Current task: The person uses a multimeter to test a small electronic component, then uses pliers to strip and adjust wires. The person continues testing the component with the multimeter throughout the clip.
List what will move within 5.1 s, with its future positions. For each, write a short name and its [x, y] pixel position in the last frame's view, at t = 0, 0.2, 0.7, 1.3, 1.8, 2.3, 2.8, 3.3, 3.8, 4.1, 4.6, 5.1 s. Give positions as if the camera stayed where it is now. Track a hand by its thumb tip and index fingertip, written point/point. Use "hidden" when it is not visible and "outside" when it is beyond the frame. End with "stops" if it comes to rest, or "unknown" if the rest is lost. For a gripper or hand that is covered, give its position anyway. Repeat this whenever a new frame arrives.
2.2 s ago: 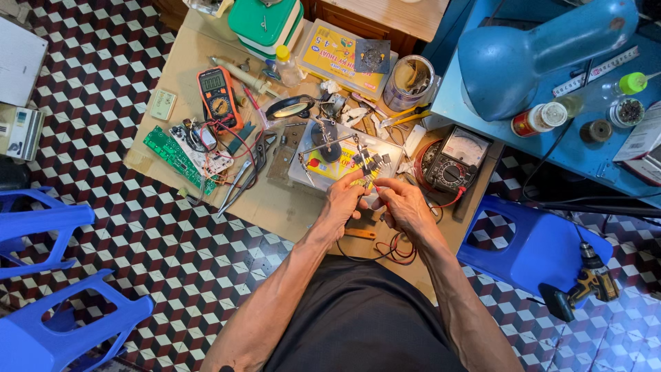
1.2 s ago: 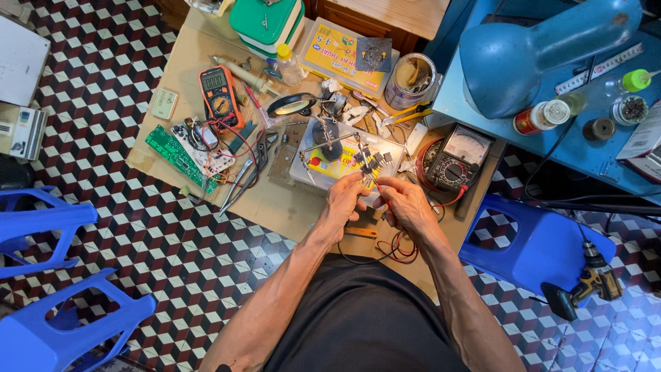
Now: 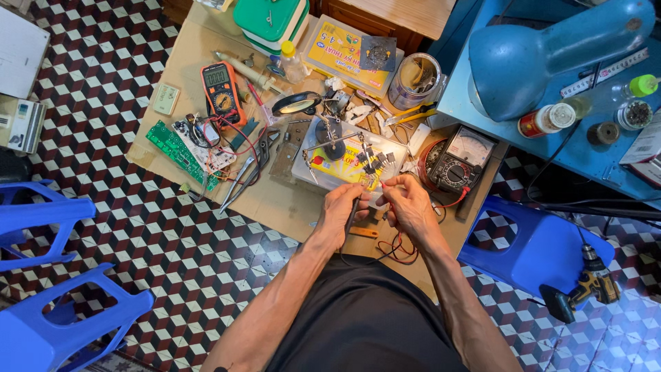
red multimeter probe: [388, 202] [382, 204] [367, 209] [359, 214] [357, 215] [355, 214] [354, 212] [357, 211] stops
black multimeter probe: [353, 211] [360, 226] [387, 195] [390, 195] [389, 196] [386, 194] [385, 194] [385, 193] [389, 197] stops
left hand: [359, 187]/[364, 188] [359, 182]/[361, 186] [354, 183]/[365, 181] [369, 184]/[374, 181] [370, 190]/[371, 182] [367, 190]/[370, 185] [367, 190]/[370, 185] [368, 189]/[371, 185] stops
right hand: [387, 186]/[386, 186] [367, 210]/[365, 205] [383, 206]/[372, 199] [388, 186]/[384, 175] [387, 186]/[382, 179] [382, 189]/[377, 182] stops

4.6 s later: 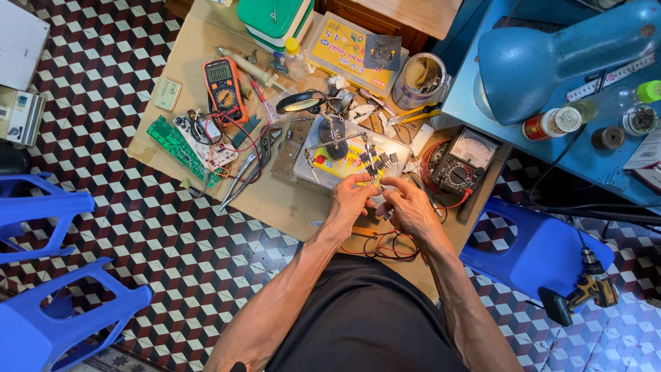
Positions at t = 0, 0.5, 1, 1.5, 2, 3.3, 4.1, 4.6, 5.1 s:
red multimeter probe: [362, 208] [362, 208] [361, 208] [361, 209] [355, 220] [418, 224] [472, 238] [417, 240] [437, 204]
black multimeter probe: [391, 197] [391, 197] [390, 198] [390, 198] [396, 199] [429, 234] [322, 176] [403, 246] [385, 227]
left hand: [376, 190]/[370, 178] [375, 189]/[371, 179] [374, 188]/[371, 179] [374, 187]/[371, 178] [363, 187]/[365, 190] [422, 256]/[419, 234] [342, 190]/[341, 178] [414, 227]/[419, 232] [434, 239]/[440, 213]
right hand: [387, 191]/[381, 183] [387, 190]/[378, 183] [387, 190]/[380, 182] [387, 190]/[380, 184] [393, 191]/[388, 187] [445, 208]/[437, 199] [497, 208]/[488, 201] [425, 208]/[414, 200] [452, 188]/[437, 191]

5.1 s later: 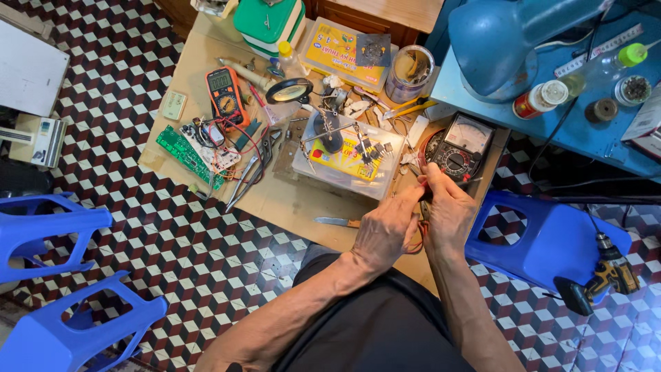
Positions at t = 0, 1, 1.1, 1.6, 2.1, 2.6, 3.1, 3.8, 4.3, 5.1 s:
red multimeter probe: [422, 184] [418, 200] [413, 198] [393, 185] [391, 186] [391, 184] [389, 188] [385, 191] stops
black multimeter probe: [375, 213] [341, 183] [339, 177] [343, 179] [347, 171] stops
left hand: [419, 217]/[422, 190] [345, 184]/[350, 179] [344, 173]/[348, 186] [352, 167]/[355, 177] [359, 170]/[357, 165] stops
right hand: [435, 166]/[422, 171] [416, 175]/[406, 172] [404, 173]/[395, 167] [387, 166]/[380, 159] [382, 170]/[373, 160] [383, 171]/[375, 162] [380, 173]/[372, 166] [377, 175]/[369, 172] stops

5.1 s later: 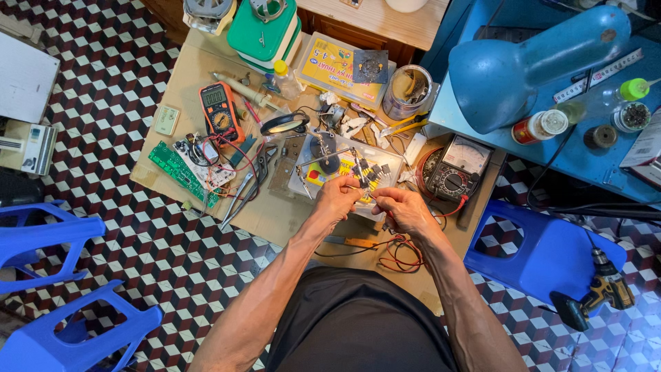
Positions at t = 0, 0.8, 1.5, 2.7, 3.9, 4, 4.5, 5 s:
red multimeter probe: [388, 214] [389, 214] [389, 214] [390, 215] [392, 216] [391, 215] [390, 216] [373, 224]
black multimeter probe: [351, 188] [353, 190] [352, 189] [353, 191] [354, 192] [353, 193] [353, 193] [356, 247]
left hand: [362, 192]/[358, 187] [362, 192]/[360, 187] [362, 193]/[359, 188] [363, 194]/[360, 189] [363, 194]/[362, 189] [362, 195]/[363, 189] [361, 197]/[362, 189] [357, 206]/[360, 207]
right hand: [380, 200]/[373, 196] [380, 199]/[373, 197] [381, 200]/[373, 198] [379, 201]/[380, 197] [381, 199]/[379, 200] [381, 200]/[378, 199] [379, 199]/[377, 198] [357, 230]/[359, 220]

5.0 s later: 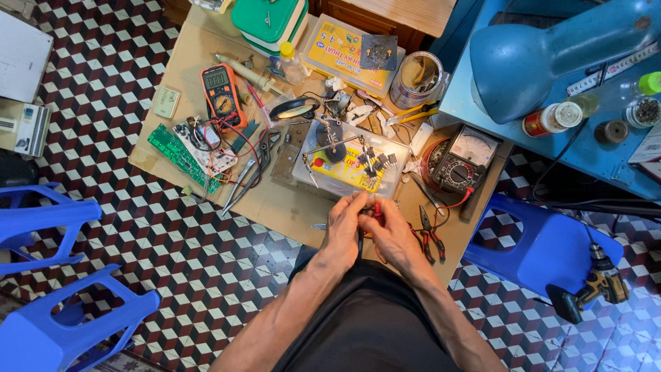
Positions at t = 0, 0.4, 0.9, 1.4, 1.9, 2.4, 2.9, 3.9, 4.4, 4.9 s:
red multimeter probe: [378, 213] [385, 218] [373, 253] [356, 206] [362, 211] [358, 202] [354, 208] [342, 210] [357, 203] [363, 201]
black multimeter probe: [360, 236] [373, 236] [388, 220] [407, 196] [397, 186] [393, 186] [402, 203] [408, 206] [402, 198] [401, 197]
left hand: [362, 194]/[365, 195] [359, 202]/[366, 200] [379, 217]/[390, 238] [349, 177]/[353, 167] [367, 188]/[374, 191] [372, 189]/[375, 186] [373, 188]/[374, 193] [357, 177]/[357, 187] [364, 179]/[372, 193] [373, 182]/[378, 179]
right hand: [362, 218]/[364, 209] [376, 205]/[365, 204] [400, 203]/[382, 196] [401, 198]/[402, 185] [396, 189]/[389, 177] [381, 172]/[383, 181] [374, 173]/[381, 179] [393, 170]/[386, 185] [400, 181]/[392, 176] [397, 182]/[389, 173]

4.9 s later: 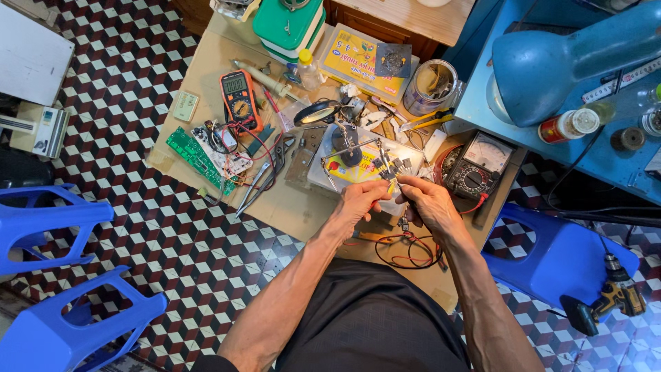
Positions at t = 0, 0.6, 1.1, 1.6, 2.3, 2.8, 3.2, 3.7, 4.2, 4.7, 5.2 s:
black multimeter probe: [410, 203] [412, 204] [405, 195] [405, 188] [407, 188] [404, 189] [405, 190] [404, 188] [411, 193] [410, 197] hidden
left hand: [383, 187]/[387, 185] [384, 188]/[388, 186] [383, 190]/[387, 187] [383, 192]/[386, 189] [382, 193]/[386, 190] [381, 192]/[385, 190] [380, 195]/[385, 190] [382, 195]/[385, 190] [380, 197]/[384, 191] [382, 190]/[380, 186] [372, 201]/[383, 194]
right hand: [407, 188]/[398, 180] [410, 187]/[400, 179] [405, 189]/[398, 182] [403, 191]/[396, 181] [403, 190]/[400, 182] [401, 192]/[397, 184] [403, 193]/[398, 184] [399, 191]/[397, 184] [409, 195]/[404, 190] [408, 196]/[402, 192] [386, 206]/[385, 186]

